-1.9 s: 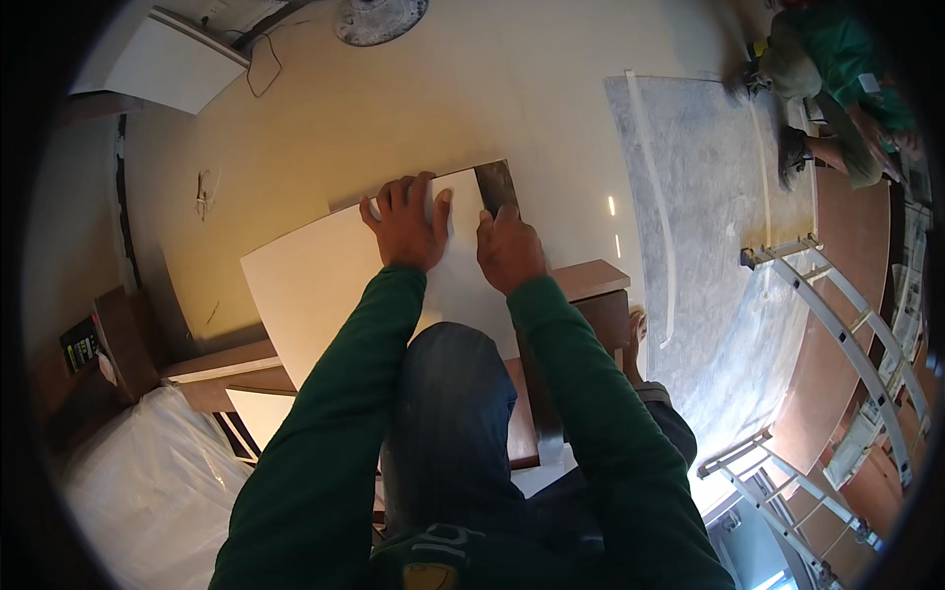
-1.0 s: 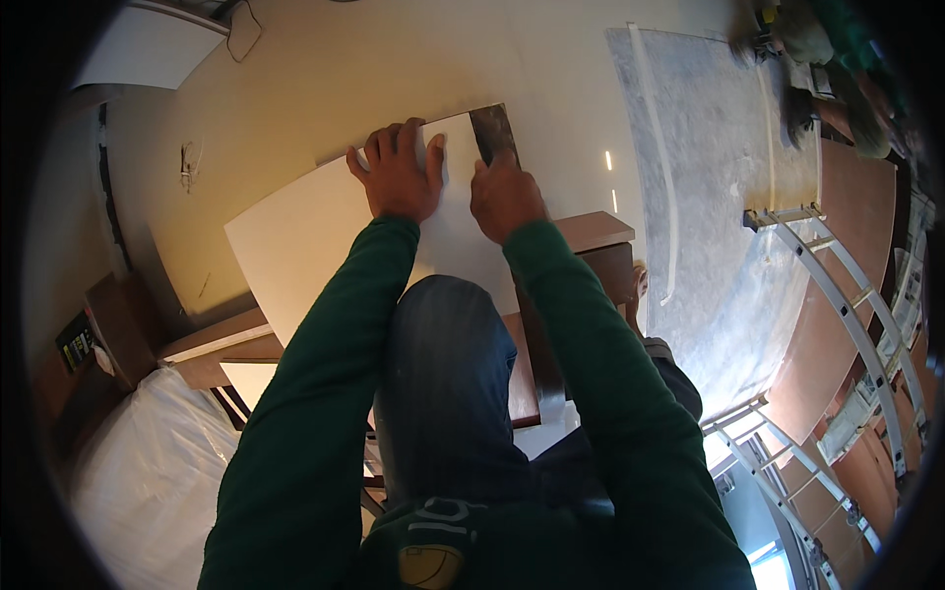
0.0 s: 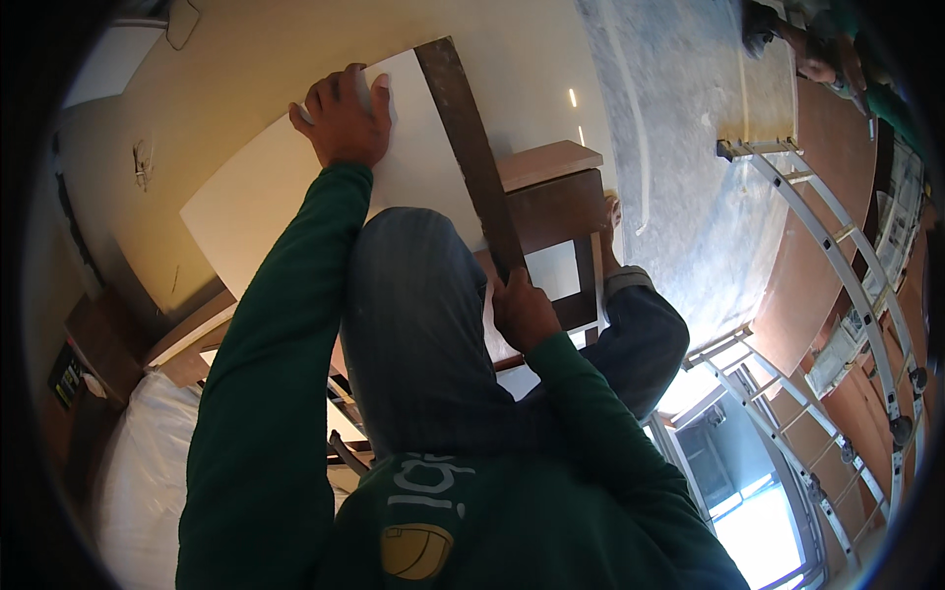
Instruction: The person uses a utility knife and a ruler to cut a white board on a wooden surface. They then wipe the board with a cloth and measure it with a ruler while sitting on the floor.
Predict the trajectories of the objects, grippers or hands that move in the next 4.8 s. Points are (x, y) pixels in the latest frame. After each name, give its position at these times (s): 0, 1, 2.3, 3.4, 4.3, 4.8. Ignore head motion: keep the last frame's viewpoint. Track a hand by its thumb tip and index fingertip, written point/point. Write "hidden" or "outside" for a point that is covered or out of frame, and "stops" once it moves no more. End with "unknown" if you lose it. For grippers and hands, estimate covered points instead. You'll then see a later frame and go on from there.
black utility knife: (503, 276) (456, 99) (496, 263) (438, 94) (511, 310) (473, 102)
right hand: (493, 288)/(513, 286) (444, 103)/(464, 111) (482, 268)/(505, 267) (424, 101)/(448, 109) (503, 322)/(526, 317) (463, 104)/(485, 120)

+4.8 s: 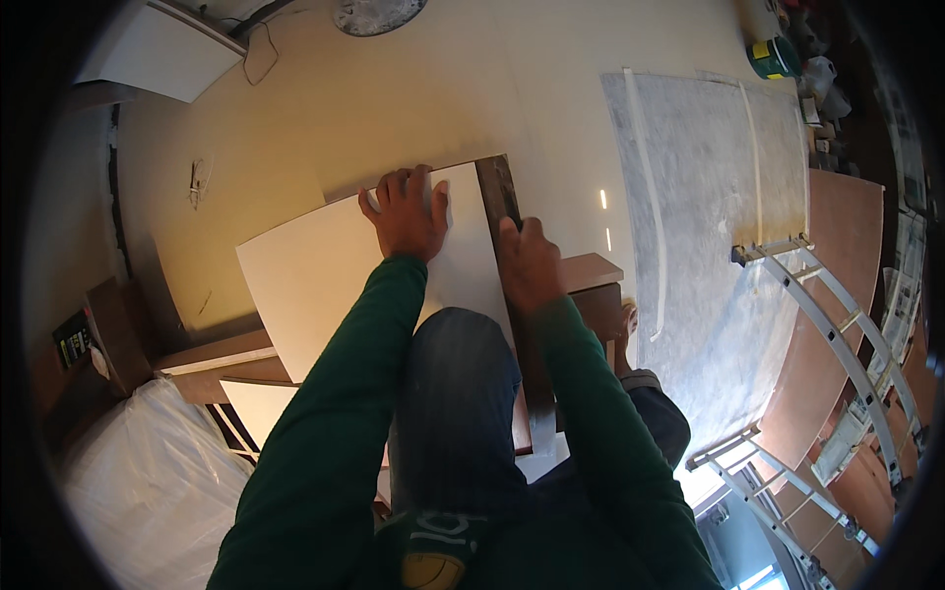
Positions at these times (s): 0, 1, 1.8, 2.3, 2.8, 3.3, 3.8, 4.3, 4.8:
black utility knife: (514, 218) (483, 203) (562, 210) (534, 169) (489, 210) (504, 275) (626, 333) (648, 329) (709, 319)
left hand: (444, 187)/(421, 168) (436, 193)/(416, 172) (429, 197)/(410, 181) (439, 194)/(420, 177) (439, 195)/(421, 176) (433, 194)/(414, 175) (439, 190)/(416, 168) (370, 320)/(368, 311) (537, 512)/(536, 509)
right hand: (505, 221)/(522, 236) (473, 210)/(496, 221) (532, 232)/(552, 246) (518, 195)/(542, 196) (475, 212)/(496, 221) (495, 286)/(518, 290) (598, 348)/(606, 356) (639, 350)/(635, 362) (705, 341)/(704, 325)

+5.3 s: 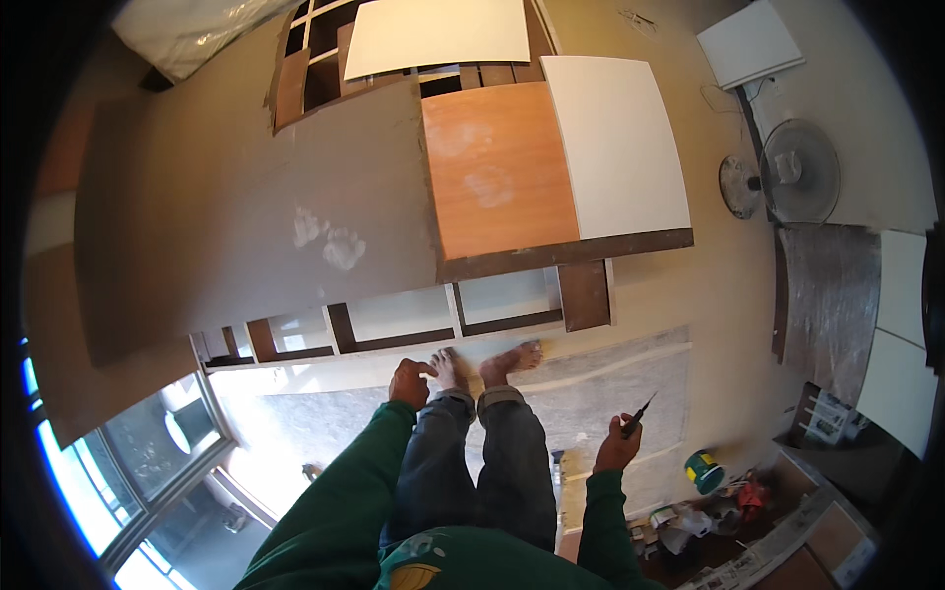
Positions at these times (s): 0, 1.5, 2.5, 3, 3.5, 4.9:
white rectangular board: (620, 145) (620, 145) (617, 145) (618, 148) (608, 155) (380, 224)
black utility knife: (633, 422) (689, 214) (708, 207) (718, 212) (710, 226) (470, 304)
left hand: (425, 380)/(432, 374) (594, 238)/(550, 236) (523, 248)/(519, 259) (452, 287)/(454, 304) (451, 290)/(422, 269) (318, 266)/(329, 293)
right hand: (617, 418)/(621, 418) (679, 214)/(682, 218) (696, 202)/(700, 217) (705, 200)/(703, 204) (694, 214)/(693, 218) (452, 308)/(464, 295)

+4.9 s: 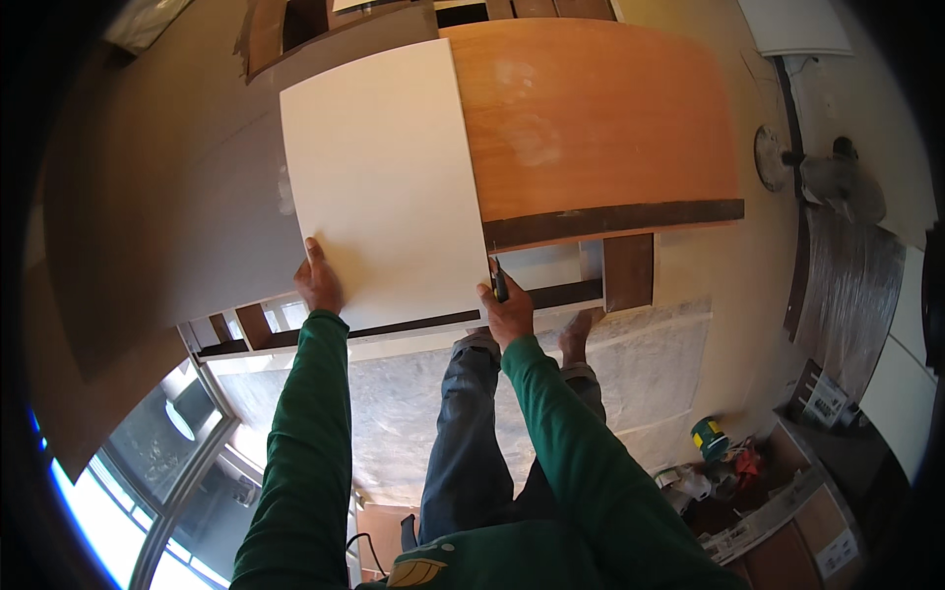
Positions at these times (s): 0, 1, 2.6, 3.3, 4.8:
white rectangular board: (384, 184) (382, 192) (395, 192) (388, 215) (374, 210)
black utility knife: (498, 280) (487, 283) (536, 290) (523, 337) (491, 282)
left hand: (310, 241)/(326, 271) (320, 254)/(321, 270) (476, 222)/(478, 192) (405, 102)/(356, 111) (356, 127)/(331, 134)
right hand: (478, 286)/(489, 268) (466, 285)/(476, 269) (514, 281)/(512, 268) (504, 335)/(487, 316) (467, 265)/(472, 262)

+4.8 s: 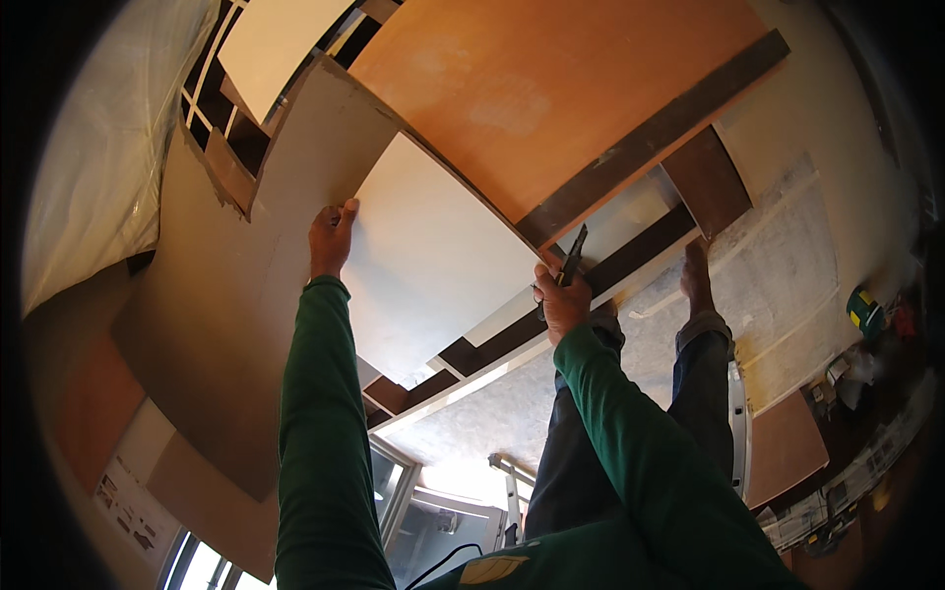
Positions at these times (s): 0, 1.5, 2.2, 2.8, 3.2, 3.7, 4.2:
white rectangular board: (425, 254) (412, 268) (416, 256) (420, 263) (410, 262) (411, 263) (403, 266)
left hand: (353, 202)/(341, 218) (413, 128)/(385, 140) (420, 129)/(396, 142) (420, 119)/(398, 136) (423, 119)/(402, 129) (420, 120)/(403, 126) (479, 227)/(446, 202)

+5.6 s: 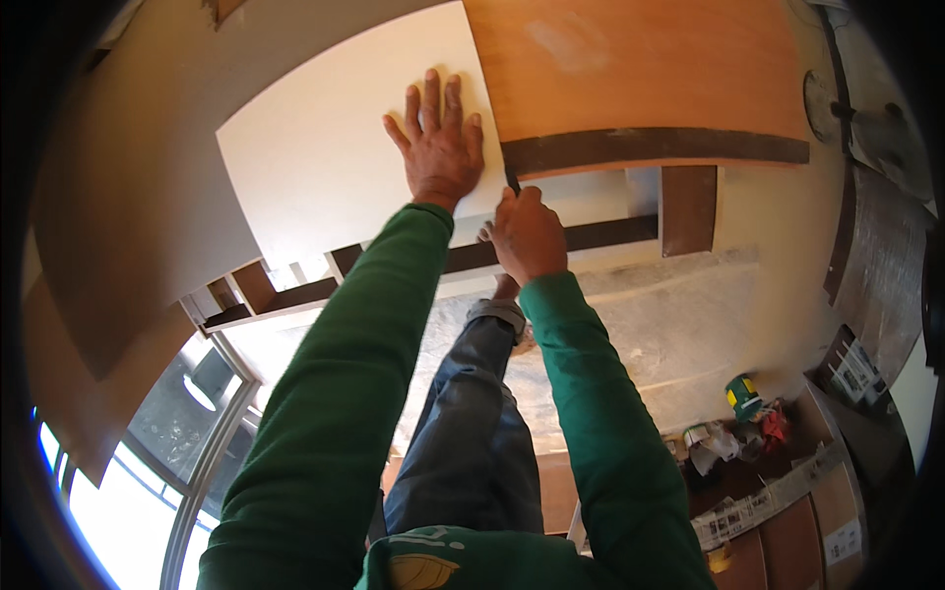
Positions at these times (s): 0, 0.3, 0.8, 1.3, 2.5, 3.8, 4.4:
black utility knife: (512, 181) (514, 181) (535, 193) (513, 174) (515, 176) (510, 175) (595, 282)
right hand: (503, 196)/(522, 210) (506, 194)/(525, 210) (522, 213)/(543, 229) (503, 187)/(523, 204) (507, 185)/(524, 202) (499, 186)/(517, 205) (582, 284)/(593, 300)

